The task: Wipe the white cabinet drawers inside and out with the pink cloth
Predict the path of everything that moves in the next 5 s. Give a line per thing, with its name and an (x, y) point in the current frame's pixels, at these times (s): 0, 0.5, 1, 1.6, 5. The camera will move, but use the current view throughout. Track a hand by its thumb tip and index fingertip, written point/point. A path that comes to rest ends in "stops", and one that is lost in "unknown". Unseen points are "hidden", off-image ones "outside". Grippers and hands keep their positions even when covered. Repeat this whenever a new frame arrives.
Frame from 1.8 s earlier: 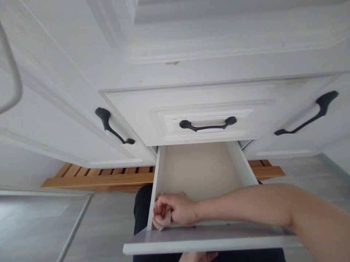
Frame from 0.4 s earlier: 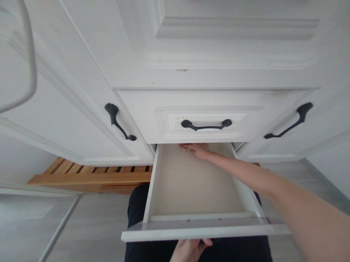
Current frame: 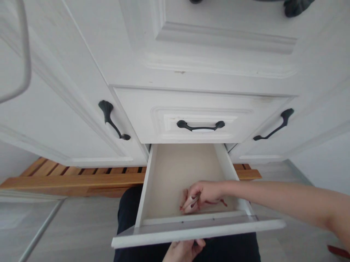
pink cloth: (191, 203) (199, 201) (207, 199) (149, 176) (250, 210)
left hand: (190, 234)/(197, 236) (188, 233)/(198, 244) (192, 233)/(204, 246) (191, 234)/(203, 246) (194, 231)/(201, 245)

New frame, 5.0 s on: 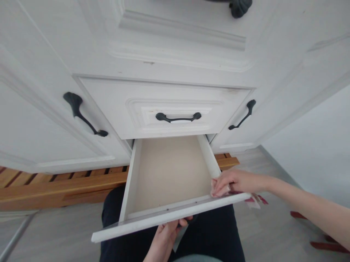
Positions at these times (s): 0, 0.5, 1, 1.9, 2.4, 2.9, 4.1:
pink cloth: (224, 189) (117, 238) (192, 201) (213, 168) (200, 143) (135, 141) (204, 143)
white drawer with black handle: (172, 196) (172, 196) (173, 174) (174, 150) stops
left hand: (176, 214)/(183, 226) (166, 208)/(182, 224) unknown
right hand: (225, 183)/(216, 188) (121, 261)/(102, 259) (190, 211)/(180, 203) (225, 164)/(230, 153) (195, 147)/(202, 136) (127, 150)/(109, 147) (204, 148)/(193, 150)

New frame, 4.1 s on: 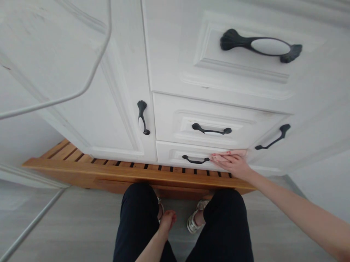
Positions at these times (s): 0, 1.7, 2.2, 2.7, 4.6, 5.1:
pink cloth: (226, 157) (243, 167) (216, 174) (187, 159) (234, 239) (226, 252)
white drawer with black handle: (212, 126) (212, 126) (212, 126) (212, 126) (212, 126) (215, 157)
left hand: (175, 210)/(175, 213) (176, 211)/(177, 213) (172, 214)/(175, 214) (175, 212)/(176, 213) (224, 145)/(225, 132) (238, 195)/(245, 180)
right hand: (226, 163)/(214, 162) (245, 172)/(237, 165) (219, 176)/(212, 168) (173, 162)/(170, 159) (248, 236)/(223, 225) (233, 251)/(224, 230)

